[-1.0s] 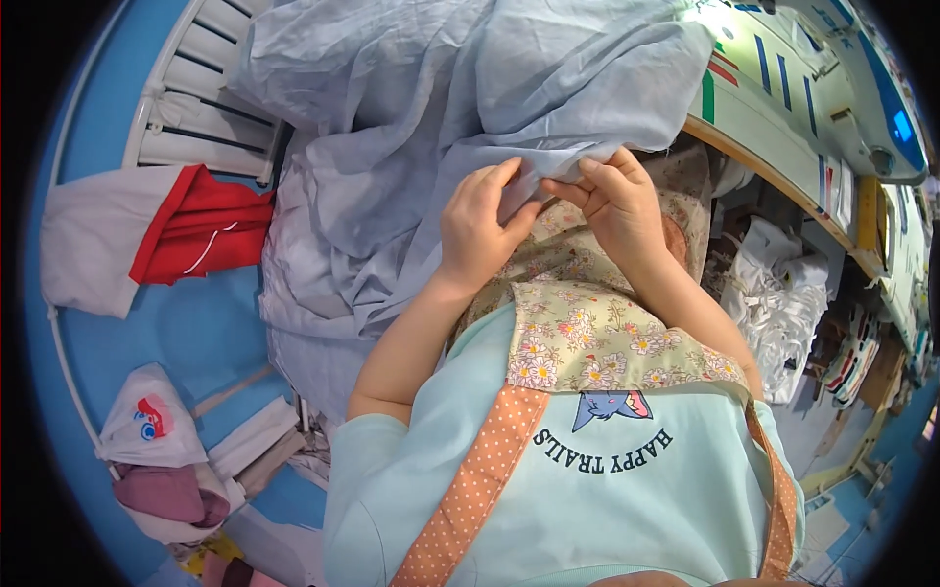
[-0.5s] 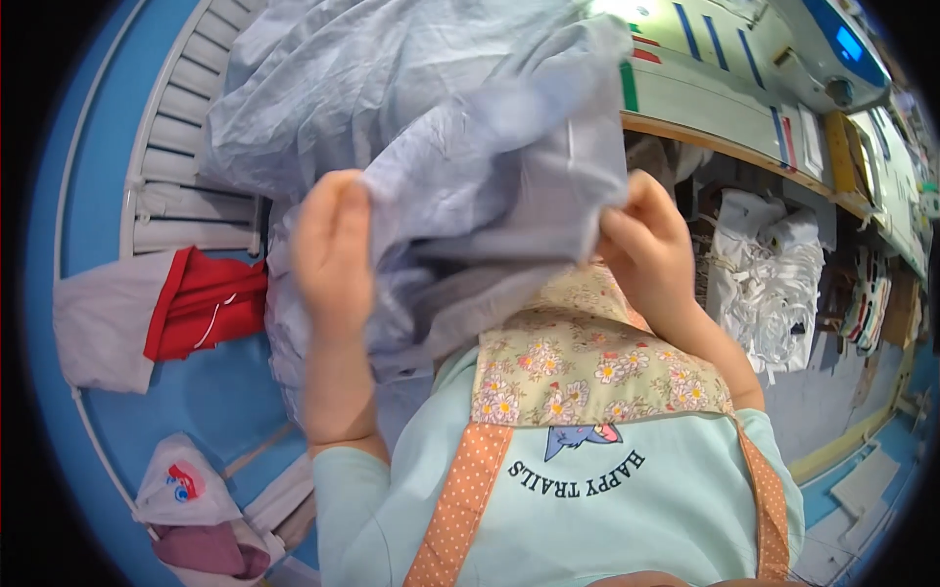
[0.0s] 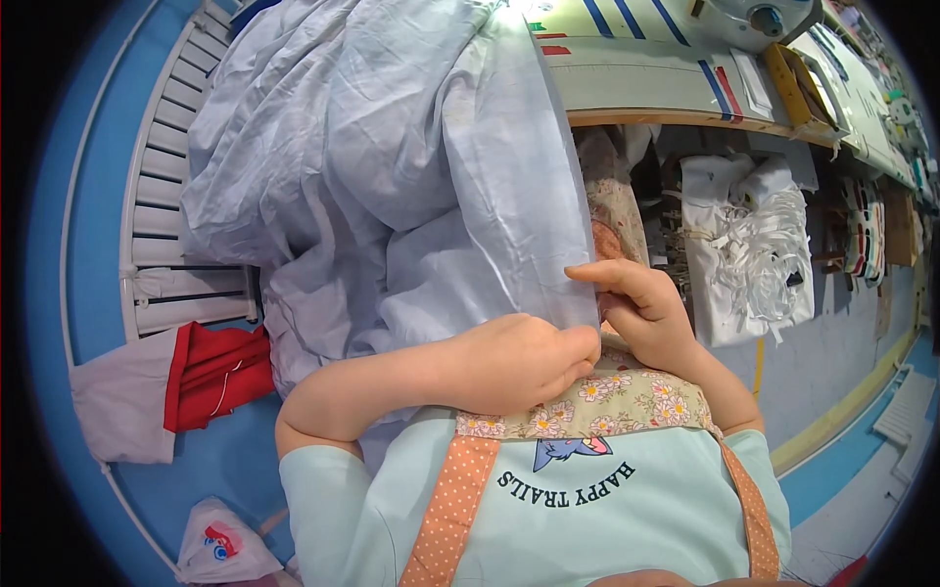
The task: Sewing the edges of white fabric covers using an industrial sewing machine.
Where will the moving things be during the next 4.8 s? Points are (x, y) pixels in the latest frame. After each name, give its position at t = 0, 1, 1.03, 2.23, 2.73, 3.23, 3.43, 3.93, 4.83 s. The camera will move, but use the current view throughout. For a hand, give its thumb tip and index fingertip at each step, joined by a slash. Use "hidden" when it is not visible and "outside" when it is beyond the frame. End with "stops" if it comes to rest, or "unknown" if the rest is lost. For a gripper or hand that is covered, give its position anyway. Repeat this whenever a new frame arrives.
large pale bluish-white fabric cover: (397, 183) (386, 145) (386, 146) (411, 76) (413, 70) (394, 92) (386, 140) (343, 224) (345, 217)
left hand: (577, 374)/(567, 365) (464, 272)/(471, 261) (442, 241)/(450, 229) (381, 16)/(375, 16) outside outside (375, 5)/outside (425, 255)/(412, 241) (298, 266)/(300, 266)
right hand: (609, 301)/(572, 274) (571, 257)/(562, 253) (569, 257)/(560, 254) (569, 193)/(552, 179) (557, 118)/(539, 103) (555, 59)/(532, 50) (553, 49)/(539, 43) (532, 32)/(525, 23) (506, 222)/(491, 209)

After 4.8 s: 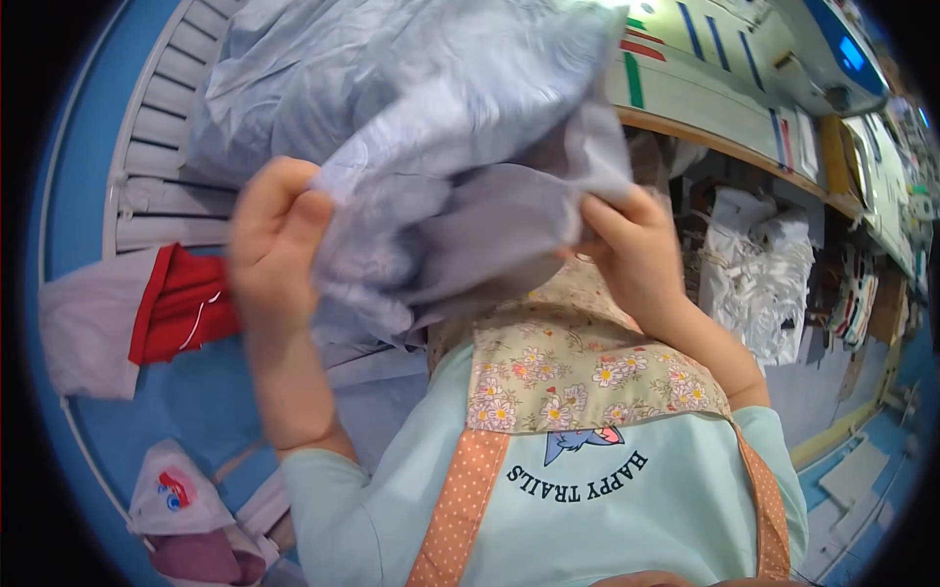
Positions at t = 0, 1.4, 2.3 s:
large pale bluish-white fabric cover: (419, 154) (454, 74) (487, 29)
left hand: (355, 198)/(354, 199) (479, 202)/(483, 170) outside
right hand: (582, 207)/(568, 189) (599, 260)/(596, 248) (623, 189)/(617, 174)

